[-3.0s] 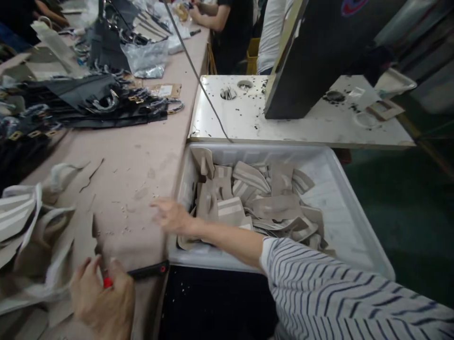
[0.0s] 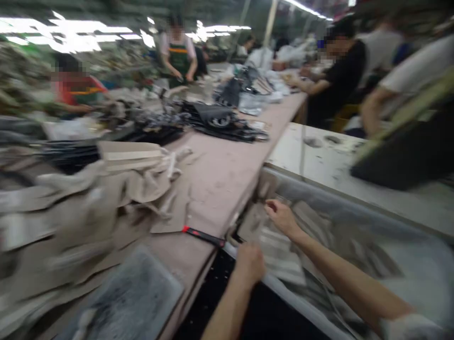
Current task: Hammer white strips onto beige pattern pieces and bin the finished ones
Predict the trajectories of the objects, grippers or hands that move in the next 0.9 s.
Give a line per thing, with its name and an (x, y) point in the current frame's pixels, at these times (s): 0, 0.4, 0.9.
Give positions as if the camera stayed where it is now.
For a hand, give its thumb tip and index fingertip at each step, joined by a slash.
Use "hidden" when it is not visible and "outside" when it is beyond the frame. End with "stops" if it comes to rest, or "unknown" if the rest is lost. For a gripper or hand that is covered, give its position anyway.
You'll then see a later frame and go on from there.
right hand: (267, 210)/(266, 207) (302, 248)/(304, 250) (265, 195)/(272, 194)

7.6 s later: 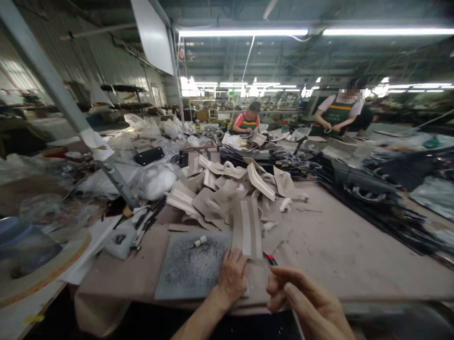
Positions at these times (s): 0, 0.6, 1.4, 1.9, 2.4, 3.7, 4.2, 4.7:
white-wrapped metal punch: (199, 243) (199, 243) (199, 243) (199, 243) (201, 241) (221, 231) (222, 233) (223, 235)
beige panel with wrapped handle: (247, 228) (250, 223) (279, 238) (249, 244) (234, 267) (233, 269) stops
left hand: (244, 268)/(249, 261) (237, 267)/(235, 251) (264, 295)/(266, 280) (242, 298)/(247, 296) (209, 250)/(211, 246) (230, 230)/(224, 224) (230, 232)/(226, 230) (229, 235)/(227, 232)
right hand: (285, 282)/(269, 273) (259, 240)/(259, 243) (298, 252)/(299, 256) (260, 266)/(253, 257) (237, 306)/(231, 307) (224, 257)/(228, 248) (224, 261)/(230, 250) (226, 266)/(231, 248)

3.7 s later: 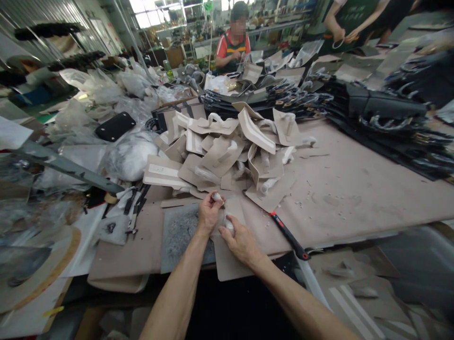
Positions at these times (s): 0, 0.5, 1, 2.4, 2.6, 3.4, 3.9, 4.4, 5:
red and black claw hammer: (281, 226) (281, 226) (281, 226) (273, 236) (266, 219) (262, 219) (265, 224) (270, 231) (270, 231)
white-wrapped metal punch: (216, 198) (218, 201) (220, 202) (226, 205) (226, 205) (227, 208) (225, 206) (188, 186) (216, 201)
beige panel with wrapped handle: (233, 240) (233, 242) (235, 243) (233, 246) (233, 246) (233, 246) (233, 246) (216, 235) (236, 241)
left hand: (224, 199)/(218, 192) (225, 202)/(221, 198) (225, 205)/(223, 201) (226, 210)/(229, 210) (226, 210)/(229, 210) (226, 211)/(229, 211) (227, 211)/(229, 211) (198, 188)/(195, 186) (221, 204)/(216, 198)
right hand: (221, 229)/(226, 216) (223, 231)/(228, 217) (224, 238)/(228, 216) (264, 236)/(270, 246) (262, 219)/(270, 226) (259, 224)/(265, 229) (258, 229)/(251, 213) (236, 231)/(234, 228) (231, 223)/(233, 222)

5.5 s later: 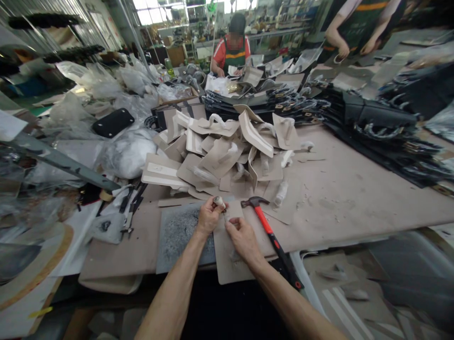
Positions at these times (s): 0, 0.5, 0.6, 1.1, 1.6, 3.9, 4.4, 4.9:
red and black claw hammer: (270, 233) (269, 231) (268, 230) (271, 211) (283, 198) (238, 248) (266, 233) (266, 233)
white-wrapped metal punch: (219, 203) (221, 203) (222, 204) (225, 207) (225, 208) (195, 220) (204, 210) (203, 212)
beige panel with wrapped handle: (281, 196) (281, 196) (281, 196) (281, 196) hidden hidden (280, 189) (266, 205)
left hand: (226, 205)/(221, 201) (226, 206)/(223, 203) (226, 207)/(225, 203) (226, 211)/(229, 210) (227, 211)/(230, 210) (198, 222)/(202, 218) (212, 211)/(208, 208) (210, 213)/(208, 210)
right hand: (227, 222)/(229, 224) (268, 229)/(271, 226) (269, 231)/(272, 230) (263, 216)/(266, 223) (267, 204)/(265, 204) (220, 226)/(224, 218) (280, 193)/(292, 188) unknown

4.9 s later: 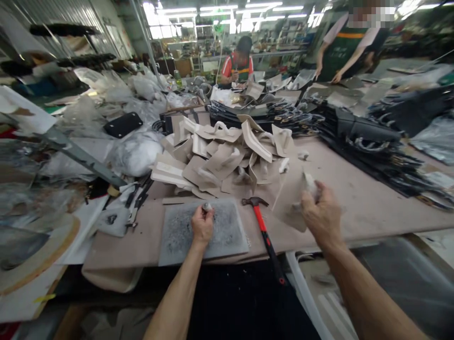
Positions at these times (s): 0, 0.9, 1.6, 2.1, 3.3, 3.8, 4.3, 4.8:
red and black claw hammer: (264, 232) (264, 232) (268, 230) (262, 212) (275, 230) stops
white-wrapped metal punch: (206, 209) (221, 198) (225, 199) (227, 201) (225, 200) (202, 182) (222, 201) (224, 202)
beige panel with wrapped handle: (265, 205) (234, 236) (235, 236) (235, 236) (235, 237) (235, 243) stops
left hand: (213, 209)/(211, 207) (228, 200)/(225, 196) (229, 203)/(229, 199) (228, 206)/(231, 204) (231, 204)/(230, 201) (210, 184)/(206, 181) (228, 204)/(225, 200) (230, 205)/(227, 202)

